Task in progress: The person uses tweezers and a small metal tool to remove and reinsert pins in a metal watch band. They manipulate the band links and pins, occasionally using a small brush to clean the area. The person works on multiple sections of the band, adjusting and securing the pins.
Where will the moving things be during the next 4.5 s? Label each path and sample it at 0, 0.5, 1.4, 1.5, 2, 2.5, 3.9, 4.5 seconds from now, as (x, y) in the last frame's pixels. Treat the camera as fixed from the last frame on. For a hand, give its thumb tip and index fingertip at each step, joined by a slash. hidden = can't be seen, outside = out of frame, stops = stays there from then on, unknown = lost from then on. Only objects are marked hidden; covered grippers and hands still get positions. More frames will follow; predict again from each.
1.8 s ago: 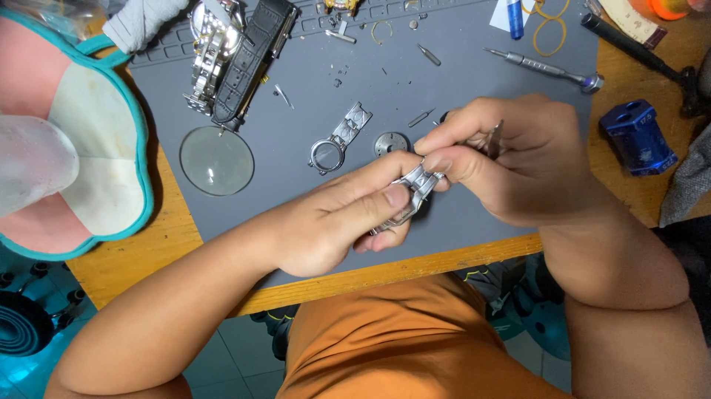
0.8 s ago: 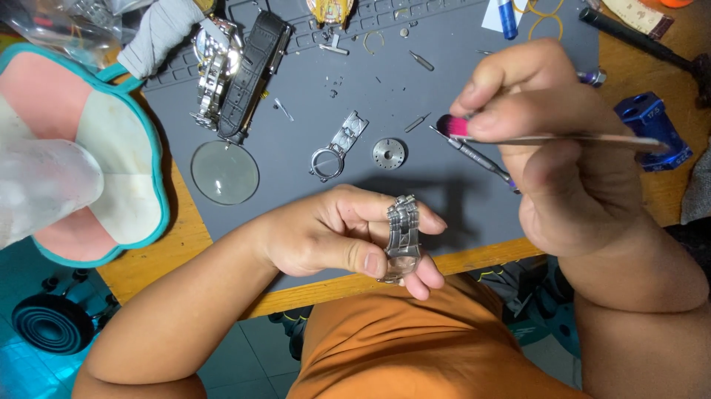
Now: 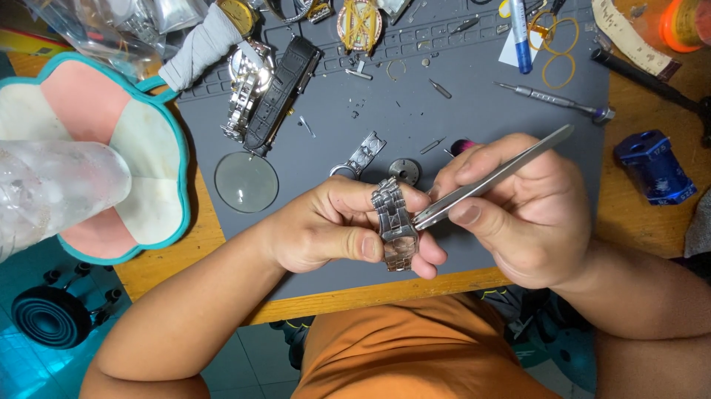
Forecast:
silver watch case with metal link band: (396, 225) (397, 225) (400, 252) (402, 259) (406, 241) (402, 234) (412, 253) (402, 214)
metal tweezers: (494, 176) (488, 176) (532, 269) (476, 262) (532, 275) (530, 268) (588, 241) (490, 269)
left hand: (377, 251)/(422, 207) (378, 251)/(425, 207) (375, 263)/(430, 226) (376, 270)/(433, 231) (386, 257)/(439, 216) (382, 250)/(438, 208) (391, 287)/(447, 232) (386, 231)/(433, 180)
right hand: (458, 208)/(470, 178) (455, 203)/(470, 176) (467, 279)/(490, 260) (466, 284)/(488, 265) (465, 284)/(485, 260) (472, 252)/(487, 250) (517, 218)/(535, 203) (441, 246)/(448, 233)

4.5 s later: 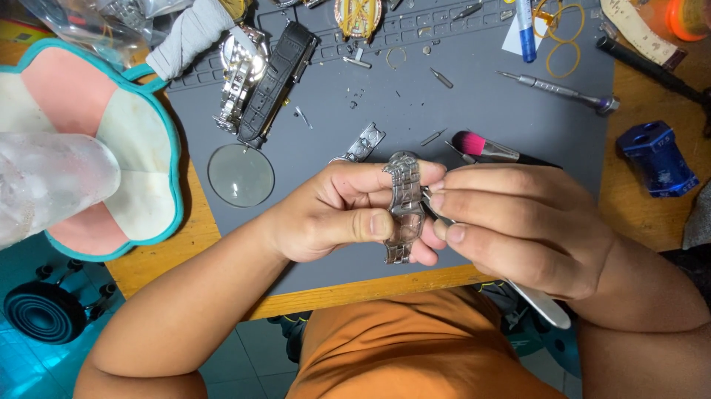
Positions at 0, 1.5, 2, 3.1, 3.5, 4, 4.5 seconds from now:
silver watch case with metal link band: (404, 208) (323, 149) (396, 253) (378, 226) (381, 210) (384, 198) (387, 191)
metal tweezers: (498, 266) hidden (523, 129) stops
left hand: (388, 227)/(437, 173) (328, 188)/(344, 128) (398, 280)/(416, 231) (378, 248)/(390, 217) (378, 229)/(386, 209) (367, 210)/(385, 186) (371, 201)/(391, 179)
right hand: (446, 242)/(454, 229) (493, 105)/(478, 68) (569, 66)/(579, 16) (431, 214)/(412, 212) (399, 224)/(389, 217) (400, 193)/(391, 197) (408, 184)/(401, 188)

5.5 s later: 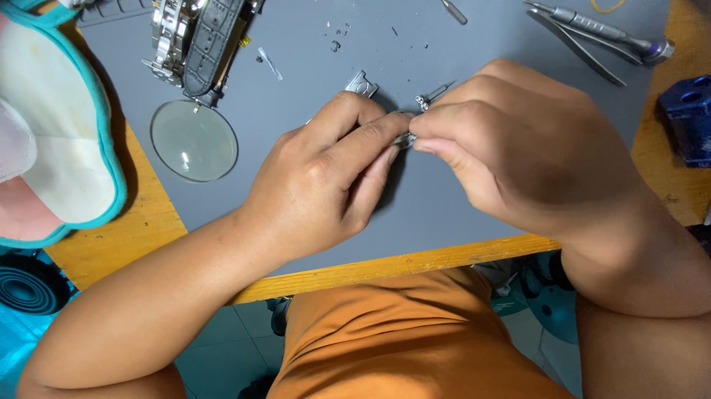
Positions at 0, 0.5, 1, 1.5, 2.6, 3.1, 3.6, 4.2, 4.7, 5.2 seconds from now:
silver watch case with metal link band: (407, 136) (423, 139) (421, 160) (403, 165) (414, 162) (419, 163) (420, 158) (367, 165) (363, 169) (363, 212)
blue hexagonal metal block: (687, 120) (704, 135) outside (496, 161) outside (577, 179) (506, 171) outside (662, 170) (662, 170)
small metal pin punch: hidden hidden hidden hidden hidden hidden hidden (394, 141) (370, 126) (369, 206)
left hand: (385, 144)/(412, 119) (411, 161)/(420, 144) (413, 180)/(402, 176) (398, 180)/(384, 176) (401, 172)/(390, 172) (410, 178)/(394, 175) (412, 176)/(396, 173) (390, 160)/(394, 162) (374, 155)/(382, 155) (388, 222)/(401, 207)
right hand: (427, 130)/(421, 124) (493, 128)/(540, 35) (684, 181)/outside (482, 204)/(506, 138) (656, 250)/outside (542, 233)/(615, 141) (492, 209)/(529, 140) (701, 162)/outside (666, 167)/outside (390, 203)/(395, 203)

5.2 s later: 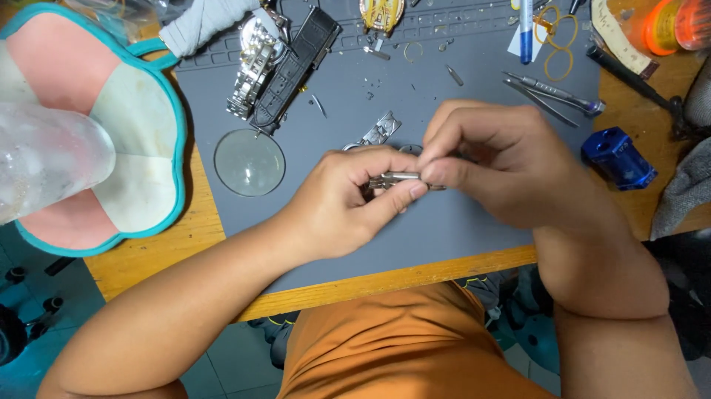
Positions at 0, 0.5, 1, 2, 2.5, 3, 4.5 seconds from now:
silver watch case with metal link band: (398, 183) (408, 197) (392, 201) (387, 200) (389, 196) (388, 197) (378, 188)
small metal pin punch: (404, 175) (408, 190) (403, 196) hidden hidden hidden (448, 135)
left hand: (420, 188)/(427, 179) (417, 202)/(427, 195) (424, 208)/(429, 203) (416, 197)/(421, 192) (412, 190)/(419, 183) (408, 192)/(412, 188) (399, 183)/(398, 178)
right hand: (425, 168)/(426, 171) (428, 180)/(433, 185) (425, 175)/(418, 161) (408, 171)/(435, 184) (411, 165)/(432, 179) (412, 168)/(427, 183) (448, 145)/(462, 146)

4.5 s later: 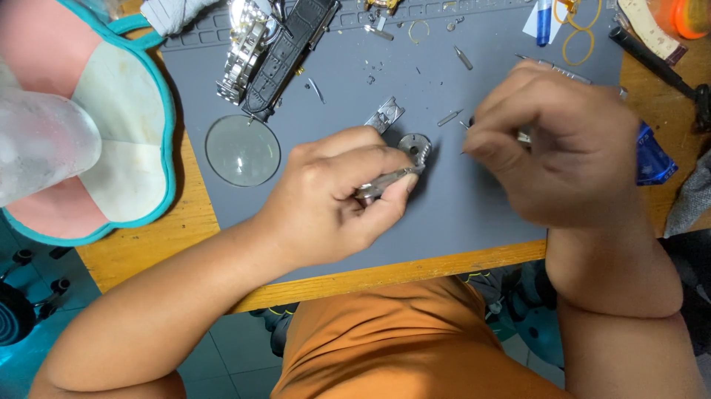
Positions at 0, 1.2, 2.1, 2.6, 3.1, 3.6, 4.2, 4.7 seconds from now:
silver watch case with metal link band: (386, 183) (411, 151) (417, 135) (413, 136) (413, 135) (418, 142) (392, 124) (410, 138)
metal tweezers: hidden (569, 80) (617, 96) (544, 117) (537, 114) (547, 125) (616, 82) (537, 105)
small metal pin punch: (465, 125) (491, 27) stops
left hand: (409, 178)/(407, 172) (403, 142)/(412, 152) (413, 155)/(425, 142) (418, 154)/(424, 148) (420, 151)/(423, 155) (417, 155)/(421, 163) (389, 136)/(401, 147) (406, 143)/(417, 154)
right hand: (465, 137)/(479, 138) (583, 106)/(597, 98) (547, 123)/(564, 77) (470, 143)/(491, 119) (465, 141)/(483, 122) (468, 147)/(499, 130) (539, 99)/(587, 82) (471, 139)/(491, 111)

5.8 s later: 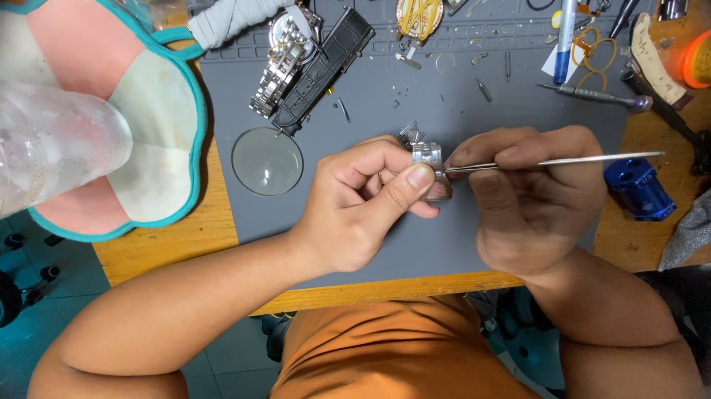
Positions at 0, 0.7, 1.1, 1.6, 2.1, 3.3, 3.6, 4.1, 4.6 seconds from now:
silver watch case with metal link band: (431, 170) (432, 171) (434, 176) (404, 149) (428, 175) (402, 158) (409, 163) (438, 183) (436, 187)
metal tweezers: (552, 163) (562, 171) (560, 185) (646, 165) (592, 172) (605, 122) (607, 113) (587, 111) (587, 111)
left hand: (423, 173)/(430, 189) (424, 175)/(431, 191) (425, 170)/(425, 198) (391, 145)/(405, 146) (421, 176)/(428, 191) (385, 149)/(400, 160) (403, 172)/(410, 183) (433, 190)/(437, 206) (430, 188)/(428, 210)
right hand: (487, 172)/(514, 161) (494, 176)/(525, 166) (496, 181)/(531, 177) (655, 173)/(621, 168) (507, 190)/(542, 158) unknown

